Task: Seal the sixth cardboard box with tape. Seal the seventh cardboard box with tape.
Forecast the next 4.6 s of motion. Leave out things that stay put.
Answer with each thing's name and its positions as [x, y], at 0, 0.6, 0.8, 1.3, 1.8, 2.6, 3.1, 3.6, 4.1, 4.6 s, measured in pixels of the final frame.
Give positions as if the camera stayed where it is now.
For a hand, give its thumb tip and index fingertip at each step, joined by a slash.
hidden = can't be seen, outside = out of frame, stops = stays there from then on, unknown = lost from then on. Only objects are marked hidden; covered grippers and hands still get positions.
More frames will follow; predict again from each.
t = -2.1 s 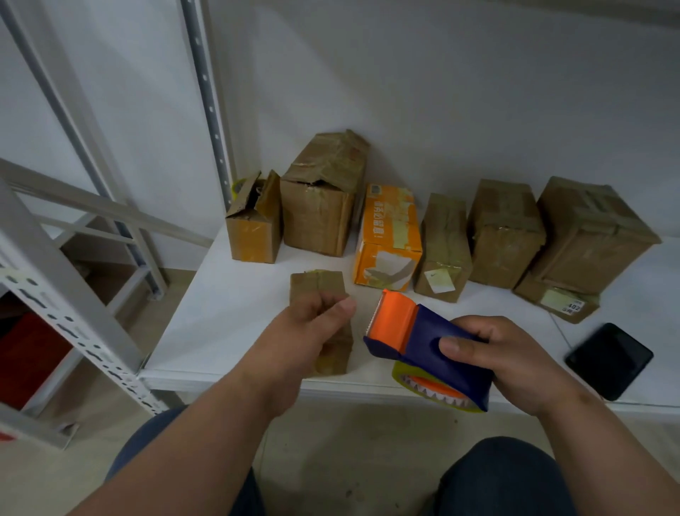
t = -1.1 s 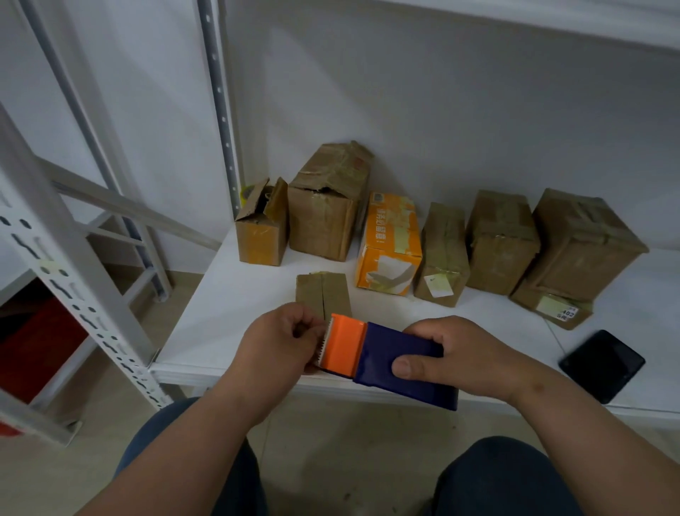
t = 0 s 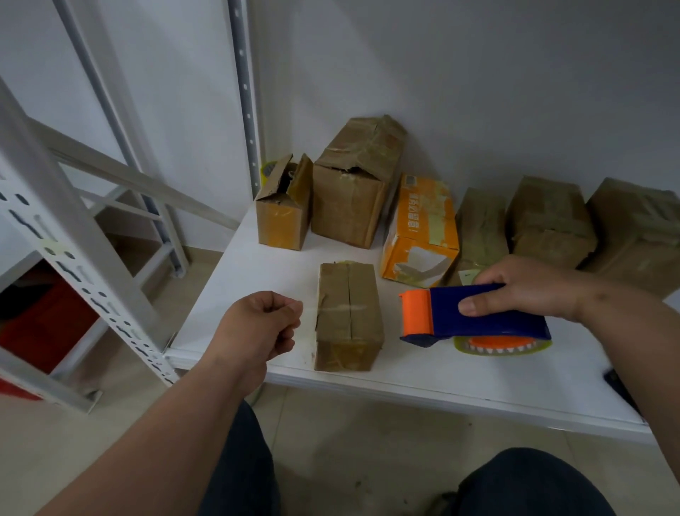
blue and orange tape dispenser: [475, 317] [460, 317] [449, 321] [447, 326] [447, 328] [443, 355] [456, 357] [489, 330] [570, 277] [586, 274]
small brown cardboard box: [348, 315] [348, 315] [348, 315] [348, 315] [348, 315] [348, 315] [353, 304] [415, 276] [505, 189] [502, 210]
left hand: [297, 305]/[301, 309] [307, 313]/[309, 319] [310, 315]/[315, 323] [307, 336]/[317, 326] [381, 344]/[357, 275] [380, 343]/[359, 275] [401, 334]/[368, 280] [476, 324]/[364, 225] [550, 220]/[498, 161] [472, 213]/[466, 181]
right hand: [452, 305]/[465, 310] [438, 304]/[452, 308] [427, 310]/[441, 313] [428, 315]/[441, 320] [428, 316]/[440, 321] [413, 335]/[426, 338] [433, 335]/[452, 351] [490, 317]/[498, 353] [582, 259]/[564, 296] [597, 259]/[578, 296]

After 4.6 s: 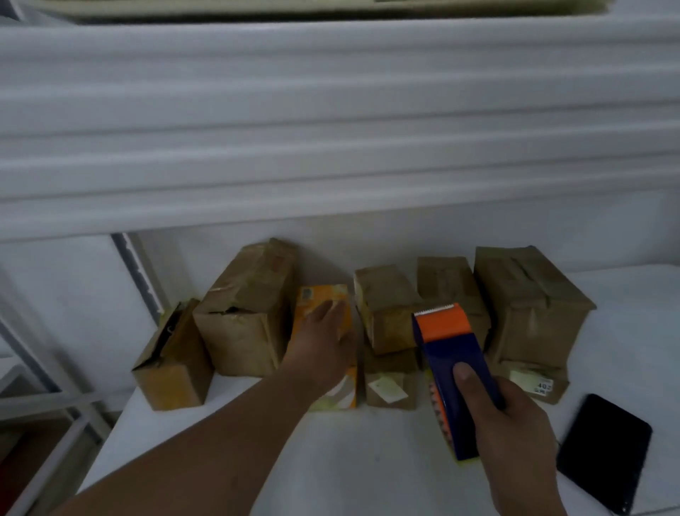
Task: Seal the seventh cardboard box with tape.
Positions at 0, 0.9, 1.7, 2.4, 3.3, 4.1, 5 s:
blue and orange tape dispenser: [457, 378] [365, 402] [361, 433] outside outside outside outside
large cardboard box with red print: [248, 309] [256, 312] [234, 358] [217, 488] [228, 478] [204, 491] [238, 500]
left hand: [350, 325]/[340, 293] [273, 316]/[268, 312] [223, 337]/[233, 322] outside outside/[226, 456] outside/[213, 483] outside/[189, 476]
right hand: [458, 360]/[461, 403] [365, 389]/[369, 406] [360, 419]/[365, 444] [338, 510]/outside outside outside outside

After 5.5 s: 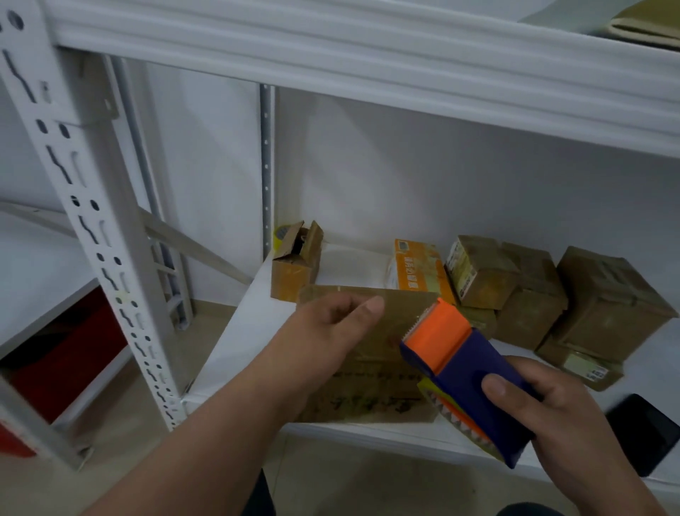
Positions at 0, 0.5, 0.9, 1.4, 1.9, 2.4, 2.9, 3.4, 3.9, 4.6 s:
blue and orange tape dispenser: [472, 383] [434, 402] [400, 369] [428, 344] [448, 289] [433, 285] [415, 290] [413, 292] [422, 297] [433, 299]
left hand: [387, 295]/[388, 306] [373, 340]/[375, 360] [326, 311]/[332, 335] [244, 275]/[256, 288] [241, 285]/[249, 293] [249, 305]/[257, 310] [261, 322]/[269, 327] [285, 325]/[294, 336] [283, 299]/[274, 283] [361, 364]/[340, 288]
right hand: [502, 389]/[463, 367] [466, 416]/[431, 387] [403, 365]/[403, 364] [449, 345]/[423, 339] [445, 278]/[438, 293] [414, 268]/[427, 287] [384, 279]/[415, 295] [380, 280]/[409, 296] [392, 290]/[413, 297] [402, 288]/[419, 291]

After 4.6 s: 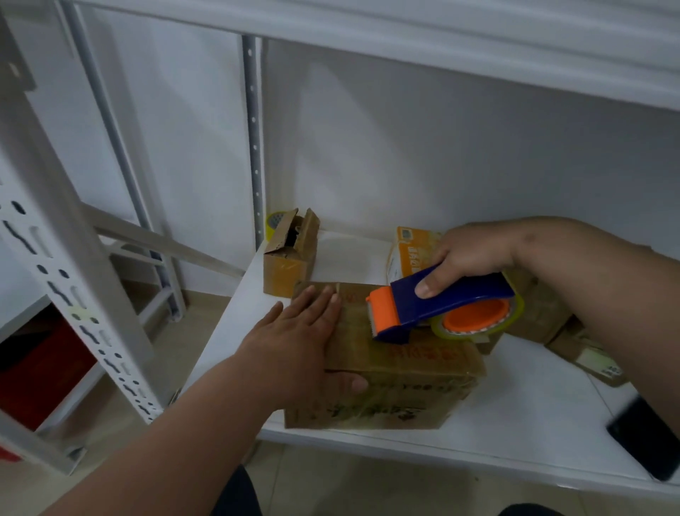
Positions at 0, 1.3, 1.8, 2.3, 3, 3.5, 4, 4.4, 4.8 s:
blue and orange tape dispenser: [446, 304] [544, 327] [522, 371] [529, 389] [515, 377] [507, 404] [541, 418] [577, 422] [581, 431]
large cardboard box with red print: [380, 356] [381, 354] [340, 364] [337, 364] [336, 365] [338, 366] [339, 360] [385, 363] [367, 360]
left hand: [364, 380]/[340, 289] [438, 390]/[410, 303] [456, 430]/[431, 319] [443, 435]/[428, 323] [437, 433]/[427, 322] [447, 430]/[439, 326] [436, 405]/[450, 334] [429, 436]/[436, 353] [374, 404]/[409, 346]
right hand: [411, 292]/[430, 294] [507, 314]/[531, 318] [488, 350]/[512, 362] [520, 367]/[511, 378] [493, 355]/[495, 370] [489, 381]/[486, 391] [515, 383]/[535, 412] [591, 411]/[545, 410] [601, 428]/[549, 420]

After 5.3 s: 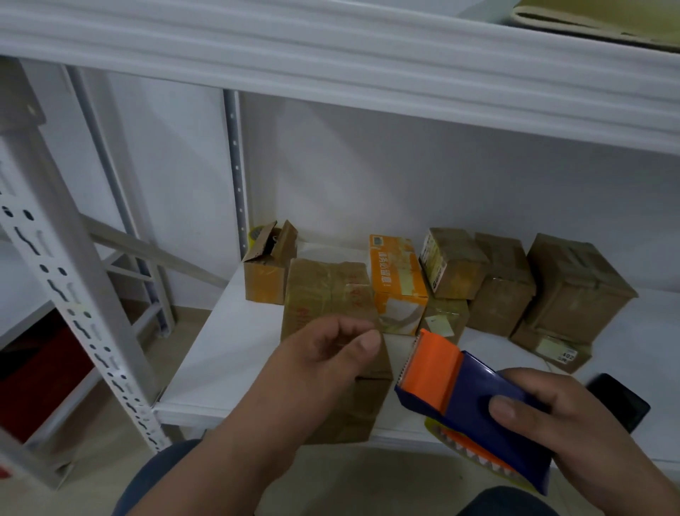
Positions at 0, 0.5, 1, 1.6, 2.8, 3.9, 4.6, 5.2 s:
blue and orange tape dispenser: [476, 409] [454, 437] [447, 458] [393, 456] [467, 331] [452, 352] [454, 358] [488, 368]
left hand: [377, 330]/[380, 329] [395, 393]/[392, 396] [349, 372]/[374, 416] [322, 383]/[332, 402] [261, 330]/[265, 335] [271, 350]/[281, 338] [372, 382]/[358, 310] [367, 381]/[371, 322]
right hand: [511, 422]/[466, 398] [485, 467]/[440, 434] [472, 463]/[438, 434] [415, 481]/[393, 428] [455, 322]/[465, 336] [439, 342]/[446, 351] [440, 343]/[445, 352] [490, 365]/[473, 367]

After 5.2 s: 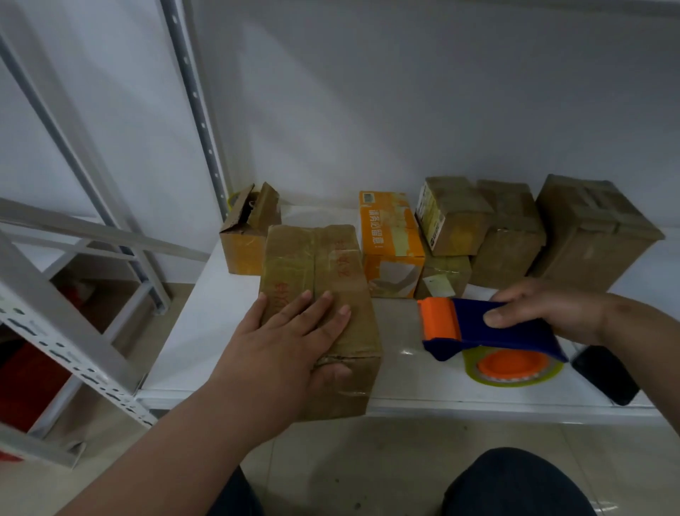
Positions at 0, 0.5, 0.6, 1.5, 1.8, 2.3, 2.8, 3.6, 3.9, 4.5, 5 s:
blue and orange tape dispenser: [492, 335] [450, 330] [449, 329] [452, 364] [460, 357] [465, 357] [506, 340] [509, 334] [459, 312] [483, 350] [498, 340]
large cardboard box with red print: [319, 320] [320, 320] [320, 320] [320, 324] [321, 324] [304, 321] [309, 326] [321, 332] [313, 332] [352, 351] [349, 339]
left hand: [349, 364]/[356, 293] [351, 364]/[357, 294] [351, 365]/[357, 295] [351, 365]/[360, 294] [353, 358]/[377, 313] [379, 365]/[370, 297] [244, 413]/[274, 326] [299, 309]/[293, 324] [308, 328]/[244, 288] [333, 317]/[310, 275] [315, 293]/[304, 262]
right hand: [495, 335]/[476, 332] [418, 319]/[442, 326] [415, 315]/[437, 322] [425, 337]/[431, 350] [439, 331]/[448, 345] [452, 331]/[460, 354] [495, 313]/[504, 340] [492, 312]/[515, 341] [449, 302]/[474, 322] [469, 329]/[499, 356] [510, 326]/[498, 336]

